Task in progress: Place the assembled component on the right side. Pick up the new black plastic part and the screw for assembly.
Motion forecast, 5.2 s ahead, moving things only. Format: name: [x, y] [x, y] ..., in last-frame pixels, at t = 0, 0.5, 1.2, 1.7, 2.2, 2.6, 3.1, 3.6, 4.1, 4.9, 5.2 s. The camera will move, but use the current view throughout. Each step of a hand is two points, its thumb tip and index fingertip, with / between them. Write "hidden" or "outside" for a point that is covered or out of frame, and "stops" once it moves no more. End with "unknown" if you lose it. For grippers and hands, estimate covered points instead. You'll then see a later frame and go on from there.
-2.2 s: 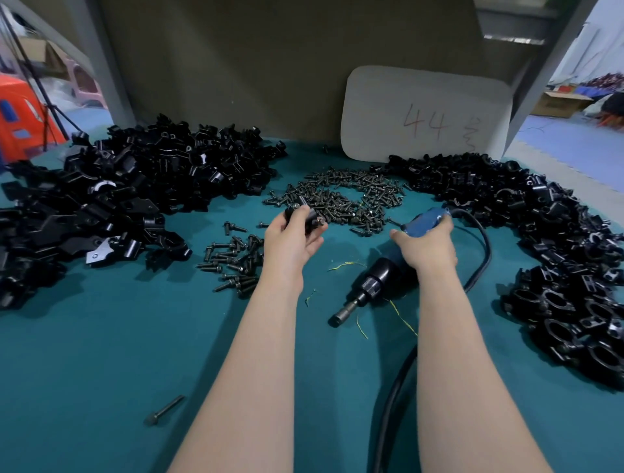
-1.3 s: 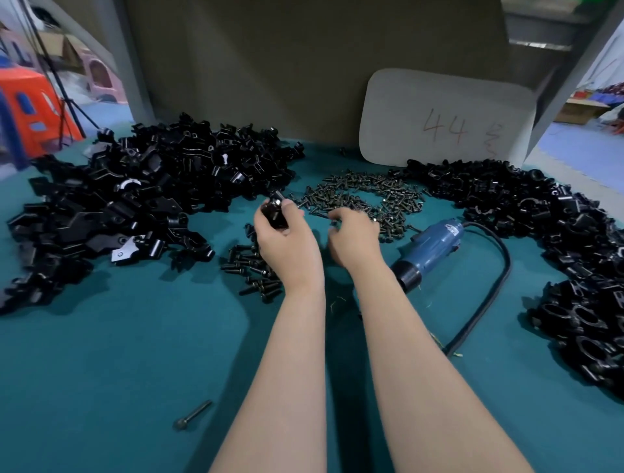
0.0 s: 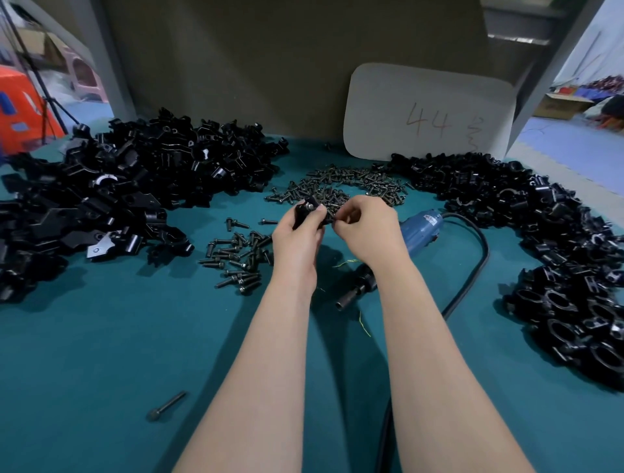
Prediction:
blue electric screwdriver: [403, 244] [403, 244] [403, 244] [415, 235] [421, 230] [415, 226] [438, 221] [439, 203] [438, 187] [435, 206] [436, 204]
black ring clamp: [307, 212] [306, 209] [308, 208] [310, 215] [300, 218] [299, 218] [298, 218] [294, 221] stops
dark metal screw: [331, 218] [327, 214] [332, 210] [324, 214] [322, 219] [321, 223] [319, 228] hidden hidden hidden hidden
left hand: [325, 210]/[324, 207] [321, 205]/[320, 202] [320, 203]/[320, 201] [312, 206]/[316, 211] [311, 211]/[311, 212] [310, 212]/[309, 214] [311, 210]/[313, 216] [305, 207]/[308, 219] [299, 207]/[301, 220] [300, 215]/[299, 230] [301, 215]/[301, 229]
right hand: [338, 217]/[334, 216] [330, 201]/[331, 219] [340, 189]/[341, 230] [413, 221]/[422, 225] [466, 193]/[429, 200] [456, 187]/[426, 198] [470, 186]/[456, 201] [460, 176]/[451, 188] [453, 162]/[454, 167] [480, 176]/[464, 176] [477, 176]/[465, 175]

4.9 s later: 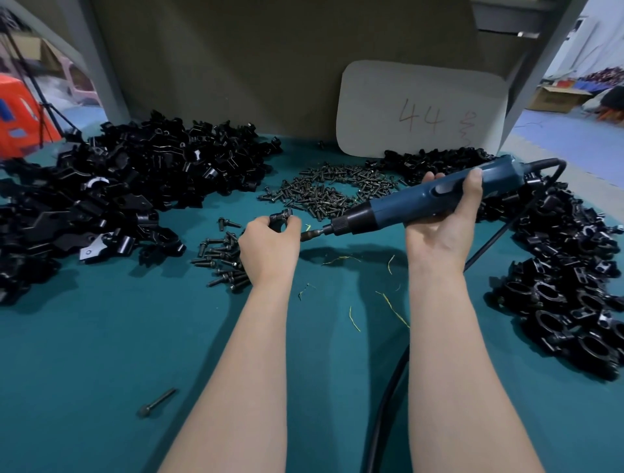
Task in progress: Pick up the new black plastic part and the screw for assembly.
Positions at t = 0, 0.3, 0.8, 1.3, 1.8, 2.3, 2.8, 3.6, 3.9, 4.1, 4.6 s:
blue electric screwdriver: [421, 201] [422, 199] [425, 202] [425, 205] [409, 251] [401, 244] stops
black ring clamp: [280, 221] [281, 220] [279, 216] [279, 216] [272, 209] [283, 208] [239, 198] [291, 214] [297, 213] [299, 211] [300, 206]
dark metal screw: hidden hidden hidden hidden [295, 216] [315, 212] [292, 229] [258, 254] stops
left hand: [291, 213]/[290, 228] [291, 213]/[292, 226] [291, 204]/[293, 221] [291, 203]/[292, 221] [277, 199]/[283, 207] [295, 196]/[299, 202] [244, 184]/[240, 188] [299, 206]/[304, 211] [307, 204]/[310, 209] [312, 205]/[313, 205] [311, 197]/[305, 188]
right hand: [465, 169]/[452, 170] [463, 170]/[452, 169] [451, 172]/[465, 177] [454, 176]/[468, 183] [418, 198]/[452, 215] [318, 196]/[317, 204] [280, 238]/[273, 241] [332, 216]/[327, 213] [326, 218]/[322, 217] [322, 215]/[317, 213] [324, 199]/[321, 226]

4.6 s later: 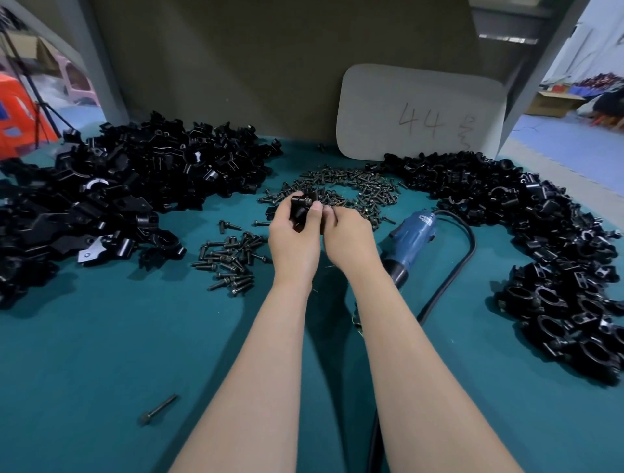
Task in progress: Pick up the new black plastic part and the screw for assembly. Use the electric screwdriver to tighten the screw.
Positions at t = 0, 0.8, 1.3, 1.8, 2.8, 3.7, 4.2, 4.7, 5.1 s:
blue electric screwdriver: [404, 250] [407, 259] [413, 227] [410, 233] [429, 224] [426, 206] [428, 196] [426, 204] [426, 211]
black ring clamp: [302, 210] [292, 212] [294, 217] [295, 219] [289, 218] [289, 223] stops
left hand: [313, 201]/[307, 192] [308, 206]/[306, 208] [306, 211]/[304, 214] [308, 214]/[304, 216] [303, 211]/[302, 214] [298, 210]/[296, 221] [295, 211]/[298, 223] [298, 216]/[297, 229] [298, 218]/[295, 232]
right hand: [326, 202]/[323, 229] [387, 220]/[428, 210] [418, 197]/[422, 203] [433, 185]/[413, 203] [462, 186]/[447, 202] [449, 182]/[444, 193] [451, 170]/[450, 176] [463, 176]/[449, 177] [463, 179]/[450, 182]

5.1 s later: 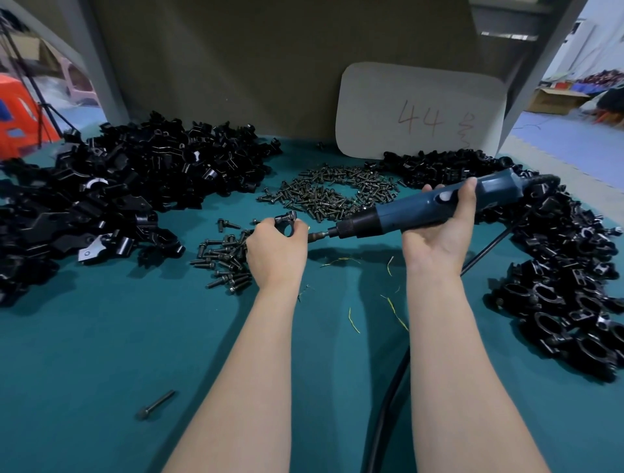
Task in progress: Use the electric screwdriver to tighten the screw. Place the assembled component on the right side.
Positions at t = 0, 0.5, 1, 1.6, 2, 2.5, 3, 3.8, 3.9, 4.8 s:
blue electric screwdriver: [423, 209] [422, 209] [421, 213] [422, 220] [399, 247] [391, 239] stops
black ring clamp: [286, 224] [286, 224] [285, 223] [279, 220] [276, 214] [285, 212] [232, 210] [273, 210] [271, 211] [291, 214]
dark metal screw: hidden hidden hidden hidden [298, 219] [326, 207] [284, 214] hidden hidden hidden
left hand: [296, 216]/[293, 230] [296, 217]/[294, 228] [294, 215]/[293, 229] [290, 212]/[292, 224] [282, 204]/[286, 211] [299, 203]/[300, 204] [239, 198]/[231, 198] [277, 200]/[283, 207] [275, 202]/[281, 209] [301, 207]/[303, 206]
right hand: [460, 177]/[448, 180] [449, 176]/[441, 180] [446, 187]/[441, 196] [457, 180]/[451, 198] [384, 224]/[444, 210] [323, 199]/[324, 203] [279, 220]/[281, 213] [323, 225]/[330, 211] [329, 227]/[337, 215] [319, 215]/[321, 212]

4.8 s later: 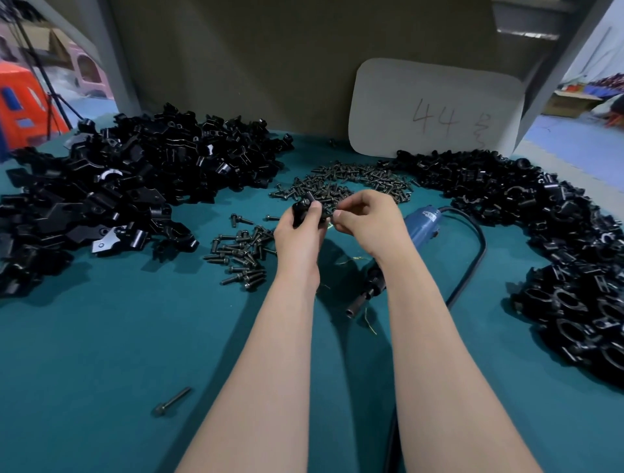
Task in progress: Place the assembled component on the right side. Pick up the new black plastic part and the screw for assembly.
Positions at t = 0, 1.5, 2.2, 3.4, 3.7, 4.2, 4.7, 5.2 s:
blue electric screwdriver: [411, 238] [411, 238] [411, 238] [425, 226] [431, 220] [443, 222] [445, 216] [445, 206]
black ring clamp: [306, 211] [310, 203] [315, 202] [301, 213] [302, 214] [302, 215] stops
dark metal screw: [331, 216] [332, 208] [336, 204] hidden hidden [324, 225] hidden hidden
left hand: [316, 204]/[318, 203] [324, 197]/[326, 195] [329, 198]/[322, 191] [311, 206]/[311, 208] [315, 207]/[316, 211] [315, 203]/[317, 212] [307, 201]/[310, 218] [311, 209]/[308, 227]
right hand: [334, 213]/[338, 209] [332, 202]/[333, 213] [339, 195]/[338, 219] [466, 181]/[426, 198] [447, 180]/[445, 195] [477, 186]/[469, 208] [466, 189]/[460, 206] [473, 175]/[471, 186]

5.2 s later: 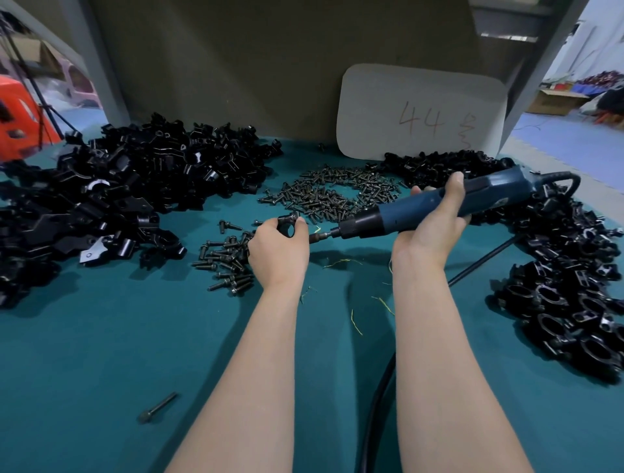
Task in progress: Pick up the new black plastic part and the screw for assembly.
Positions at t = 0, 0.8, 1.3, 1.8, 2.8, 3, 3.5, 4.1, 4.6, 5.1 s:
blue electric screwdriver: [425, 207] [432, 214] [432, 211] [434, 211] [407, 236] [392, 252] [393, 246] stops
black ring clamp: [288, 224] [295, 227] [294, 227] [294, 227] [286, 213] [296, 212] [299, 211] [234, 194] [275, 213] [302, 215]
dark metal screw: hidden hidden hidden hidden [308, 223] [316, 220] [322, 213] [286, 219] hidden hidden
dark metal screw: hidden hidden hidden hidden hidden hidden hidden hidden [311, 214] [327, 220]
left hand: [297, 213]/[295, 231] [306, 219]/[297, 240] [305, 218]/[298, 237] [304, 215]/[298, 231] [294, 199]/[294, 209] [303, 205]/[306, 209] [315, 207]/[311, 202] [242, 187]/[232, 184] [287, 207]/[290, 213] [314, 210]/[314, 210]
right hand: [452, 176]/[451, 186] [480, 181]/[465, 185] [479, 180]/[465, 182] [470, 180]/[455, 188] [401, 206]/[457, 203] [378, 224]/[422, 195] [325, 206]/[325, 222] [283, 222]/[267, 213] [317, 216]/[312, 214] [336, 216]/[330, 213]

